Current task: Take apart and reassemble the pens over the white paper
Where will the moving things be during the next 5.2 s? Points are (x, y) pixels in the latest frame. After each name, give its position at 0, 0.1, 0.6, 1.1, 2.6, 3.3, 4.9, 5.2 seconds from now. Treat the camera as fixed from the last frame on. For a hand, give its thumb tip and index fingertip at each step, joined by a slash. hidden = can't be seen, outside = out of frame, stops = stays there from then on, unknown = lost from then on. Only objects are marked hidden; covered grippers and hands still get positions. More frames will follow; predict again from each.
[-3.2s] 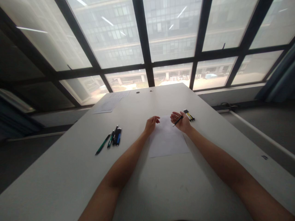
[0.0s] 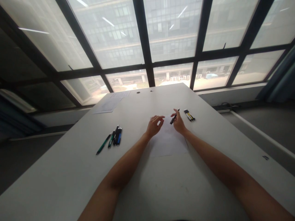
black pen: (175, 117) (172, 119) (172, 120) (176, 116) (186, 115) hidden hidden hidden
green and black pen: (104, 144) (104, 144) (104, 144) (104, 144) (104, 144) (104, 144) hidden (105, 138)
left hand: (164, 121)/(165, 118) (168, 125)/(169, 120) (172, 130)/(174, 125) (166, 123)/(168, 119) (165, 122)/(167, 118) (166, 121)/(167, 123) unknown
right hand: (173, 120)/(171, 112) (173, 120)/(170, 112) (174, 121)/(171, 119) (175, 115)/(175, 110) (186, 114)/(187, 114) (177, 115)/(176, 117) (177, 118)/(176, 119) (177, 118)/(176, 119)

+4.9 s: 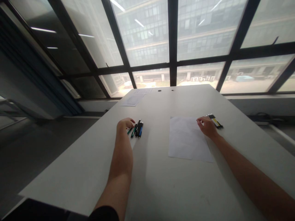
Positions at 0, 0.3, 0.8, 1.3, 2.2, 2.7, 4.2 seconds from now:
green and black pen: hidden (130, 128) (157, 114) (188, 111) (190, 117) stops
right hand: (198, 121)/(198, 122) (199, 121)/(197, 122) (196, 119)/(195, 121) (195, 117)/(194, 116) (196, 118)/(197, 118) stops

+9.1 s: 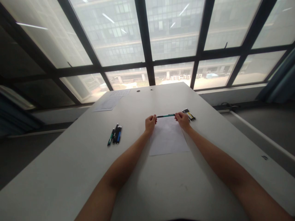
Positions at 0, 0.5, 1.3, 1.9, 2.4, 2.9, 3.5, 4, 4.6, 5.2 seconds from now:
left hand: (156, 115)/(156, 120) (156, 114)/(156, 120) (156, 114)/(156, 121) (156, 114)/(156, 121) (156, 114)/(156, 120) (159, 115)/(158, 117) (151, 113)/(153, 115) (157, 115)/(157, 114) stops
right hand: (176, 113)/(175, 118) (176, 113)/(176, 118) (176, 113)/(176, 118) (176, 113)/(176, 118) (176, 113)/(176, 118) (177, 112)/(175, 113) (172, 116)/(172, 119) (173, 115)/(173, 119) (169, 119)/(168, 123) (167, 121)/(166, 126)

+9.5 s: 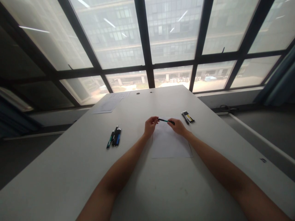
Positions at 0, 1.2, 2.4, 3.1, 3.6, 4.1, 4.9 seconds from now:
green and black pen: (166, 121) (166, 121) (166, 123) (168, 120) (171, 120) (173, 120) (173, 123)
left hand: (159, 119)/(159, 118) (160, 120)/(160, 119) (159, 120)/(158, 123) (160, 120)/(160, 119) (159, 121)/(160, 121) (155, 123)/(155, 124) (156, 123)/(157, 123)
right hand: (168, 123)/(167, 123) (168, 122)/(167, 124) (167, 125)/(167, 125) (171, 122)/(170, 122) (174, 120)/(172, 120) stops

